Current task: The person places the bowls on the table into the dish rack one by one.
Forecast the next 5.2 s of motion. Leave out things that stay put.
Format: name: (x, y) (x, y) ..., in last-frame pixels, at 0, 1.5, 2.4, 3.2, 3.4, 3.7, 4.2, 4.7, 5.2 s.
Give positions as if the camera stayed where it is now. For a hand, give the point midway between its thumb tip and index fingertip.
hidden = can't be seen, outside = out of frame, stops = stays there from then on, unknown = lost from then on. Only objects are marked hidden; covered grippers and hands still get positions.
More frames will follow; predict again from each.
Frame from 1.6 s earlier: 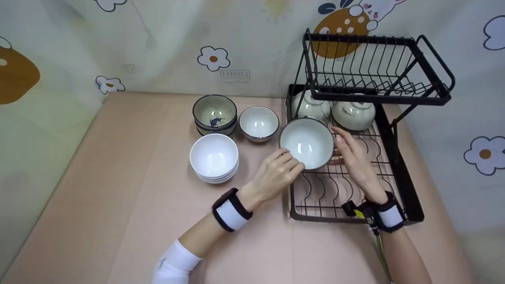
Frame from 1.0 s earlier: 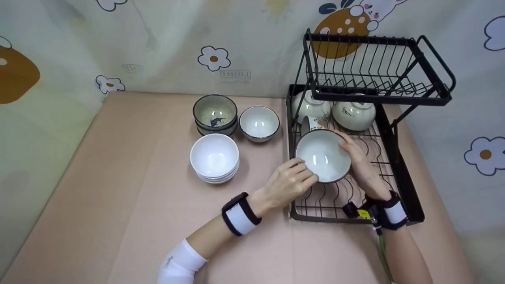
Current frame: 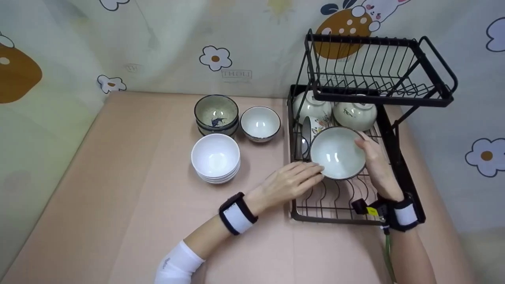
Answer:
dark-rimmed floral bowl: (338, 153) (346, 130) (329, 131) (329, 131) (330, 133) (332, 137) stops
left hand: (313, 178) (291, 187) (292, 187) (292, 188) (292, 188) (292, 187) (294, 184) (279, 137) (265, 140)
right hand: (350, 136) (353, 115) (327, 119) (325, 122) (328, 124) (339, 130) (338, 146) stops

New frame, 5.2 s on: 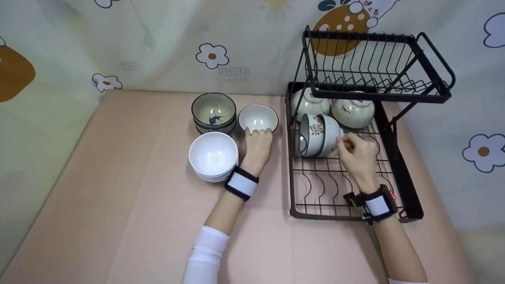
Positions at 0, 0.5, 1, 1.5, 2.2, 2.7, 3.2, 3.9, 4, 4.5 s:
dark-rimmed leaf-pattern bowl: (258, 120) (258, 120) (261, 124) (270, 118) (313, 129) (328, 136) (329, 136) (343, 135) (347, 134) (360, 131)
left hand: (263, 138) (261, 139) (260, 138) (264, 139) (297, 148) (309, 155) (311, 156) (309, 148) (306, 149) (292, 157)
right hand: (336, 144) (336, 144) (335, 145) (335, 141) (342, 130) (342, 131) (344, 131) (359, 128) (363, 127) (381, 124)

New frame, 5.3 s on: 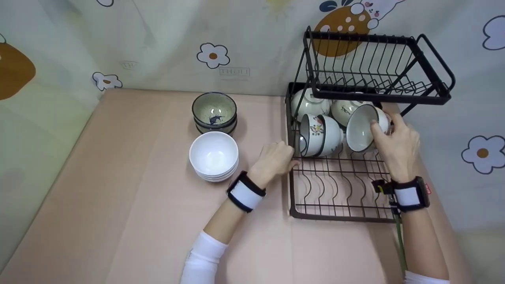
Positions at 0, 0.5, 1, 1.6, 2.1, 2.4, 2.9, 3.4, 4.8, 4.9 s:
dark-rimmed leaf-pattern bowl: (366, 128) (350, 129) (340, 130) (341, 132) (343, 135) stops
plain white bowl: (214, 153) (214, 153) (214, 153) (214, 153) (214, 153) (214, 153) (214, 153) (214, 153) (225, 139) (234, 135)
left hand: (290, 165) (290, 165) (290, 165) (290, 165) (291, 165) (291, 165) (290, 161) (253, 146) (240, 160) (246, 159)
right hand: (376, 118) (351, 119) (339, 122) (339, 123) (348, 128) (350, 136) (344, 145) (342, 146) stops

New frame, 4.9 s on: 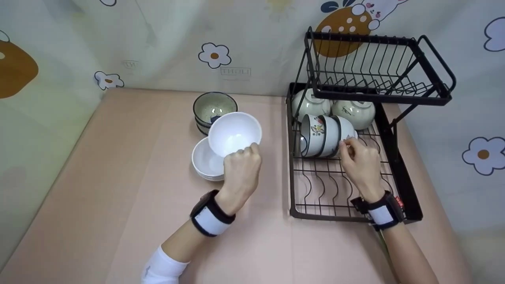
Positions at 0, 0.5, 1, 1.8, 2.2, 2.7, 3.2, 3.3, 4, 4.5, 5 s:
plain white bowl: (235, 135) (285, 132) (313, 137) (318, 141) (339, 135) (369, 127) (378, 122) (379, 123) (365, 132) (360, 135) (360, 135)
left hand: (247, 159) (280, 159) (302, 162) (310, 166) (306, 157) (292, 168) stops
right hand: (339, 147) (336, 143) (337, 137) (337, 136) (356, 129) (388, 123) (388, 123) (386, 123) (365, 130) (355, 133) (356, 134)

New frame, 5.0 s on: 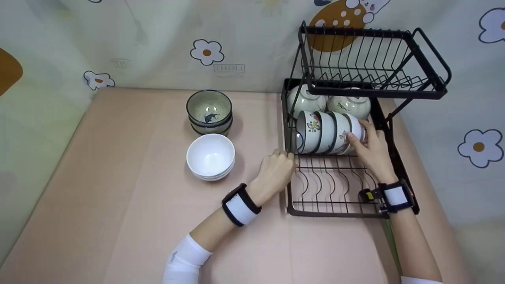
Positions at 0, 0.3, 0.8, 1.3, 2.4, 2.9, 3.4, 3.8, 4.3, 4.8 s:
plain white bowl: (210, 155) (210, 155) (210, 155) (210, 155) (209, 154) (212, 148) (233, 135) (255, 129) (291, 135) (314, 144)
left hand: (288, 165) (287, 165) (289, 165) (259, 153) (236, 155) (238, 154) (249, 154) (261, 154) (284, 164) (303, 172)
right hand: (352, 129) (352, 129) (364, 127) (365, 133) (360, 134) (360, 134) (360, 134) (353, 137) (341, 141) (334, 142)

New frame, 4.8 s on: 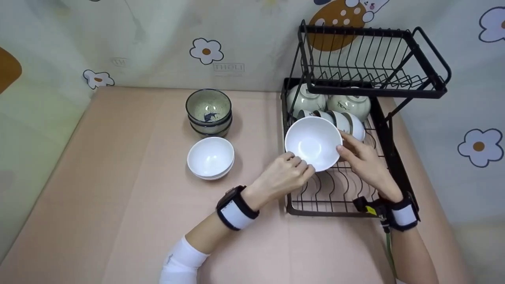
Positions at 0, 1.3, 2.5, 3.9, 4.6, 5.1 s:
plain white bowl: (313, 144) (360, 125) (375, 126) (369, 130) stops
left hand: (303, 171) (293, 168) (285, 177) (285, 177) (286, 175) (285, 172)
right hand: (334, 141) (376, 122) (376, 125) (366, 129) (367, 127) (368, 133)

